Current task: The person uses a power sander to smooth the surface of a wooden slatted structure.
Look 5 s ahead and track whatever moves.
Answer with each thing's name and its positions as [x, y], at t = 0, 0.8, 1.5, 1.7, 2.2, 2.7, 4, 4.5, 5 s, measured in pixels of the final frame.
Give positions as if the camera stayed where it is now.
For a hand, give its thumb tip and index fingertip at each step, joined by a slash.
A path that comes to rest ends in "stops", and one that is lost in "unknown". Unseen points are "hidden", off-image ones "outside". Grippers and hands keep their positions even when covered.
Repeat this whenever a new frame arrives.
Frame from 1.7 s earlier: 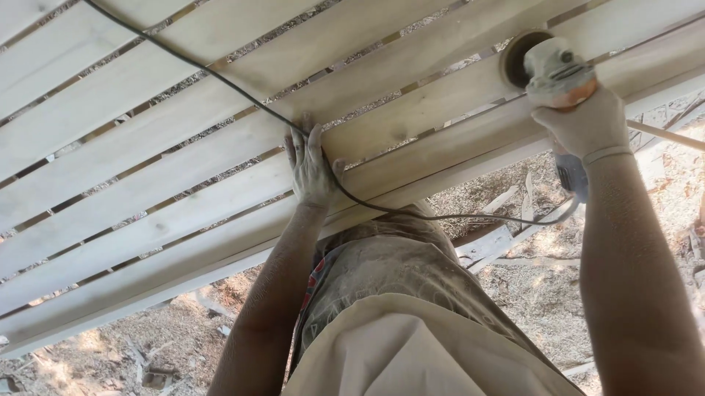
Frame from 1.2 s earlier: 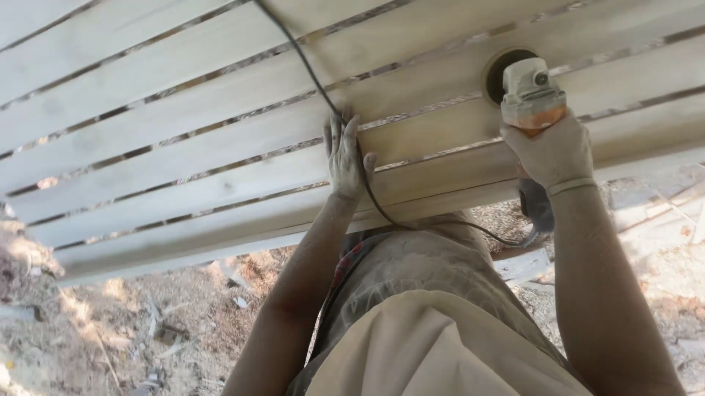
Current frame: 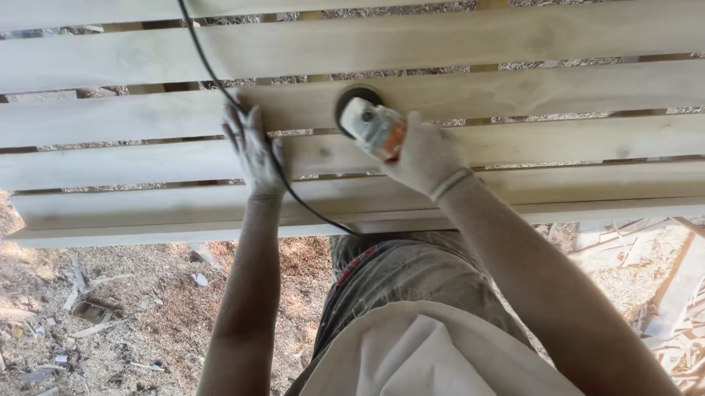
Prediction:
orange and grey corded power sander: [386, 137] [676, 135] [563, 129] [493, 126] [644, 133] [428, 136] [670, 78] [465, 77] [308, 74]
left hand: [275, 135]/[255, 103] [485, 113]/[471, 68] [472, 109]/[455, 64] [440, 108]/[422, 67] [402, 119]/[380, 85] [305, 116]/[286, 88] [379, 73]/[357, 31] [272, 62]/[240, 30] [207, 63]/[175, 38]
right hand: [380, 161]/[410, 134] [647, 144]/[666, 136] [540, 138]/[565, 134] [481, 146]/[506, 135] [607, 143]/[623, 136] [416, 153]/[450, 132] [646, 65]/[653, 56] [439, 93]/[461, 79] [314, 101]/[341, 74]

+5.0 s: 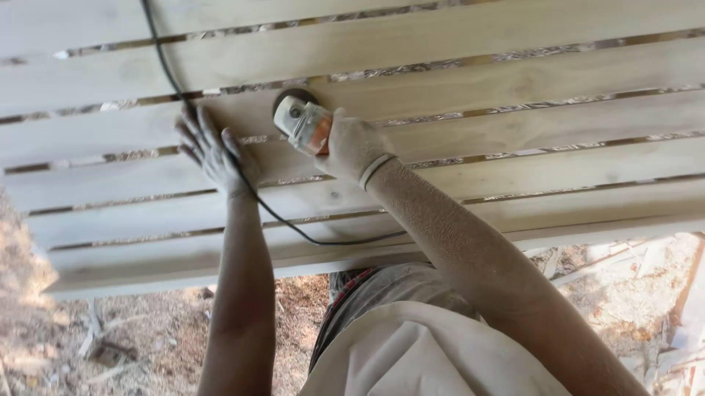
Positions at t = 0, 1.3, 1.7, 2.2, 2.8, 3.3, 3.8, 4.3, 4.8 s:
orange and grey corded power sander: [316, 132] outside outside outside [689, 95] outside outside outside outside
left hand: [226, 127]/[197, 107] [644, 67]/[615, 32] [649, 65]/[618, 33] [640, 74]/[612, 41] [591, 84]/[564, 49] outside outside outside outside
right hand: [323, 154]/[345, 129] outside outside outside [686, 116]/outside outside outside outside outside

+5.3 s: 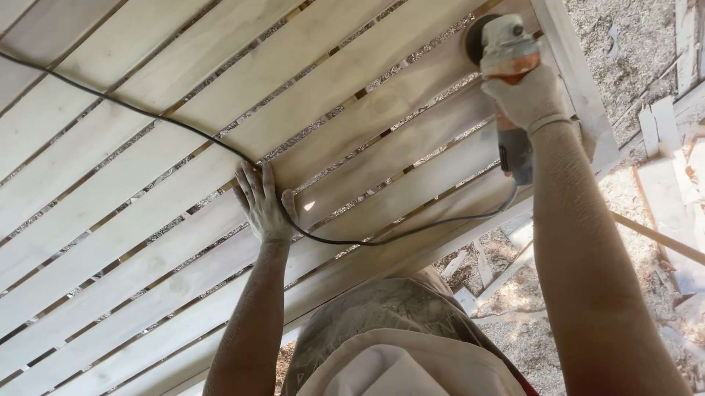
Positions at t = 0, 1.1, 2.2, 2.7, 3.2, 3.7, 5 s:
orange and grey corded power sander: [510, 75] [225, 254] [247, 181] [113, 252] [94, 270] [225, 190] [502, 20]
left hand: [289, 186]/[263, 161] [110, 274]/[98, 257] [154, 241]/[132, 223] [32, 319]/[18, 313] [31, 313]/[25, 296] [140, 233]/[118, 214] [249, 143]/[229, 122]
right hand: [488, 87]/[497, 80] [226, 273]/[239, 244] [233, 192]/[242, 173] [111, 271]/[124, 245] [101, 287]/[109, 261] [219, 213]/[231, 184] [478, 23]/[489, 12]

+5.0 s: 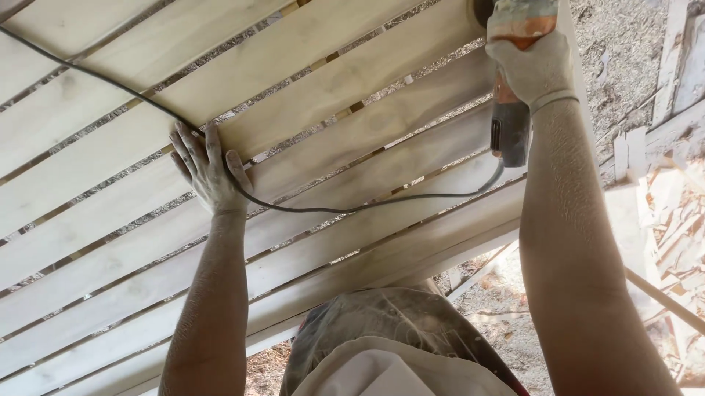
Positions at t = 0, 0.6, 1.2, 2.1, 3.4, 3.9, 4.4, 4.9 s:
orange and grey corded power sander: [518, 46] [487, 65] [396, 100] [521, 57] [281, 155] [380, 126] [191, 212] [159, 215]
left hand: [230, 147]/[208, 119] [228, 149]/[208, 121] [229, 149]/[208, 123] [232, 147]/[208, 122] [213, 158]/[196, 132] [149, 195]/[132, 170] [46, 254]/[31, 229] [51, 253]/[26, 233]
right hand: [493, 46]/[505, 34] [462, 75]/[471, 63] [389, 122]/[411, 92] [498, 59]/[504, 48] [284, 179]/[307, 148] [354, 135]/[362, 121] [176, 227]/[189, 209] [156, 238]/[175, 208]

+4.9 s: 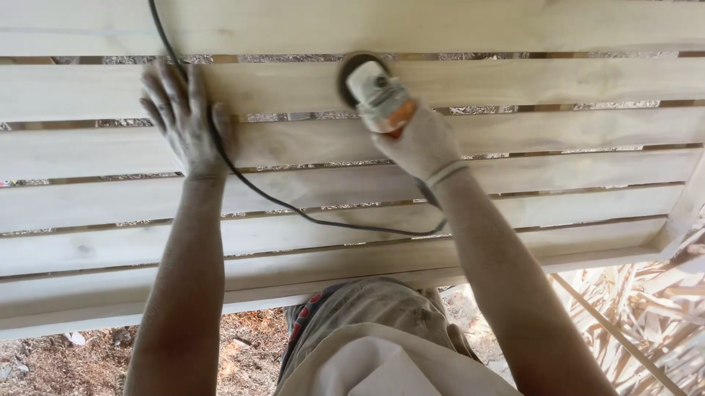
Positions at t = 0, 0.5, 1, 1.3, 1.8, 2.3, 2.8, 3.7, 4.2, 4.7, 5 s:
orange and grey corded power sander: [391, 116] [586, 122] [628, 101] [531, 66] outside [700, 99] [645, 68] [325, 56] [197, 57] [451, 81] [544, 83]
left hand: [225, 98]/[199, 61] [451, 109]/[444, 70] [417, 63]/[394, 26] [407, 46]/[381, 12] [467, 59]/[459, 18] [488, 60]/[479, 20] [480, 65]/[478, 25] [228, 134]/[205, 96] outside [250, 53]/[225, 11] [259, 48]/[234, 6]
right hand: [377, 137]/[405, 116] [558, 132]/[576, 122] [607, 101]/[610, 92] [518, 84]/[544, 69] [685, 80]/[692, 76] outside [624, 68]/[628, 68] [304, 80]/[321, 63] [198, 85]/[230, 60] [424, 97]/[439, 86] [523, 78]/[530, 71]

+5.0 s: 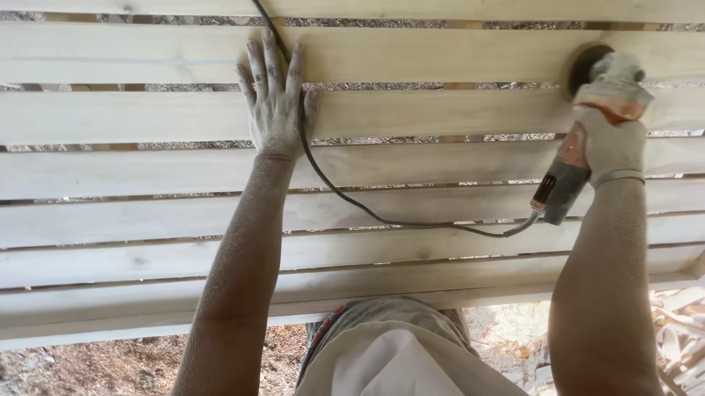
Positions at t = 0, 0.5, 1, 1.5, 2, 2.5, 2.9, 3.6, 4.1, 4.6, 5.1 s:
orange and grey corded power sander: [597, 119] [435, 107] [314, 92] [519, 90] [623, 98] [570, 104] [428, 83] [565, 86] outside outside outside
left hand: [320, 82]/[297, 41] [235, 76]/[210, 34] [219, 74]/[190, 34] [403, 80]/[391, 33] [470, 77]/[462, 34] [363, 73]/[334, 29] [280, 70]/[250, 35] [445, 80]/[429, 38] [572, 90]/[573, 47] [593, 90]/[598, 47] [593, 87]/[579, 44]
right hand: [576, 113]/[581, 106] [409, 115]/[415, 102] [302, 116]/[327, 93] [491, 103]/[507, 95] [596, 106]/[605, 102] [542, 112]/[545, 104] [406, 103]/[417, 94] [541, 109]/[562, 96] outside outside outside

